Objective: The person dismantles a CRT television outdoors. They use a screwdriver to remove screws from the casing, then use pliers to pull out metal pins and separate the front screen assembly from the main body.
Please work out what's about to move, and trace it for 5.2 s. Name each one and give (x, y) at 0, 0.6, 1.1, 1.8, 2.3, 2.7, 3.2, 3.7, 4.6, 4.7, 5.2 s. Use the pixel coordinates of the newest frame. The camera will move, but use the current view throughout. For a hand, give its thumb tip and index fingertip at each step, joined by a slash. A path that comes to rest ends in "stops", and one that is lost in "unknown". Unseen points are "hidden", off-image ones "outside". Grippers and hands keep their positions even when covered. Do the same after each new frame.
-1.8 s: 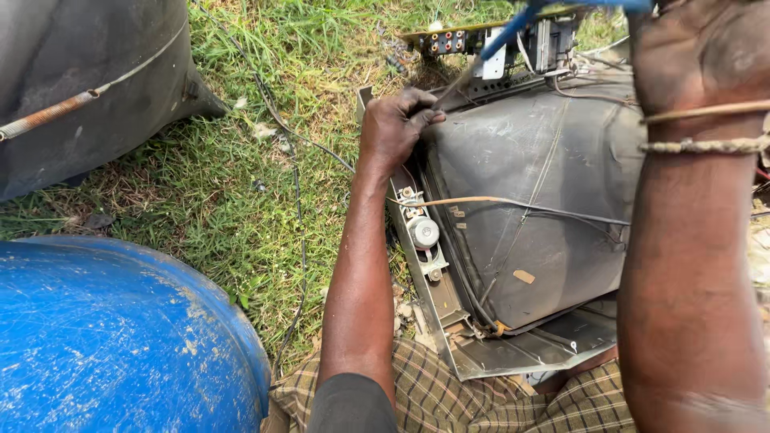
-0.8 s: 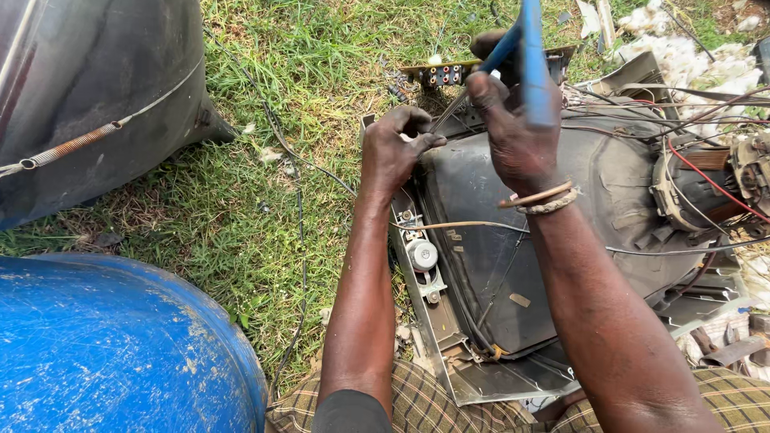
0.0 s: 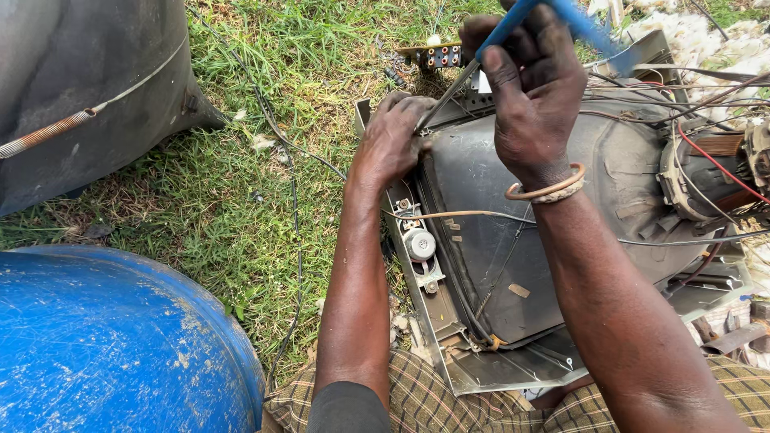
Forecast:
blue T-handle socket wrench: (481, 57) (537, 88) (628, 303) outside outside outside outside outside outside outside outside
opened CRT television with green circuit board: (571, 204) (571, 204) (571, 204) (571, 204) (571, 204) (571, 204) (481, 174) (569, 209) (534, 181) (540, 184) (543, 217)
left hand: (430, 142)/(434, 103) (407, 138)/(423, 130) (407, 131)/(412, 137) (422, 124)/(414, 128) (419, 99)/(409, 118) (631, 395)/(629, 374) (499, 417)/(483, 394) (553, 401)/(529, 375) (631, 361)/(631, 348) (619, 351)/(624, 347) (548, 382)/(549, 377)
right hand: (480, 56)/(501, 14) (600, 43)/(584, 32) unknown

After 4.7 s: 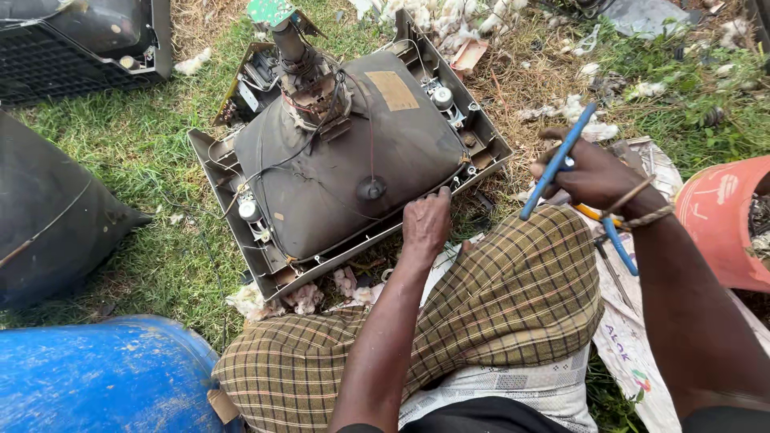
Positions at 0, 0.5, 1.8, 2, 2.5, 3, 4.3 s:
blue T-handle socket wrench: (575, 172) (663, 128) outside outside outside outside (409, 6)
left hand: (434, 206)/(438, 201) (404, 258)/(407, 256) (423, 62)/(423, 61) (423, 58)/(421, 63) (423, 53)/(421, 61) (422, 60)/(422, 61) (418, 55)/(416, 61)
right hand: (537, 167)/(542, 146) (634, 124)/(635, 58) outside outside outside outside outside

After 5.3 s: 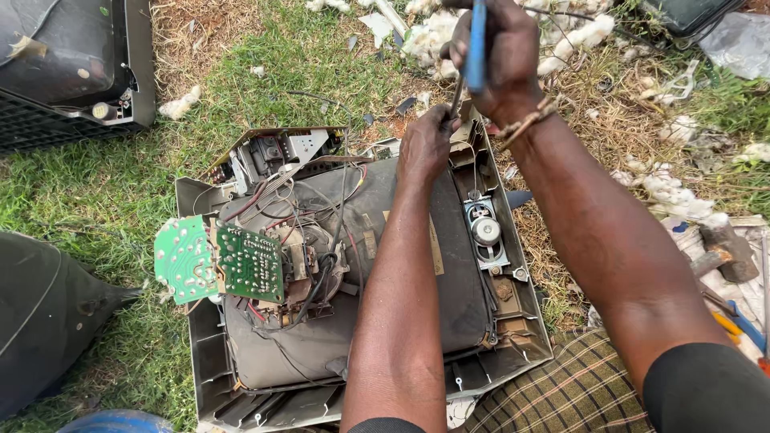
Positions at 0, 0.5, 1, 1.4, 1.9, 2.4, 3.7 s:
left hand: (453, 122)/(450, 120) (452, 127)/(446, 128) (460, 129)/(451, 119) (464, 125)/(457, 116) (438, 152)/(439, 144) (436, 151)/(431, 145) (531, 372)/(522, 354)
right hand: (423, 55)/(413, 36) (443, 85)/(447, 52) (436, 75)/(446, 38) (447, 66)/(449, 32) (445, 64)/(459, 30) (445, 65)/(448, 28) outside

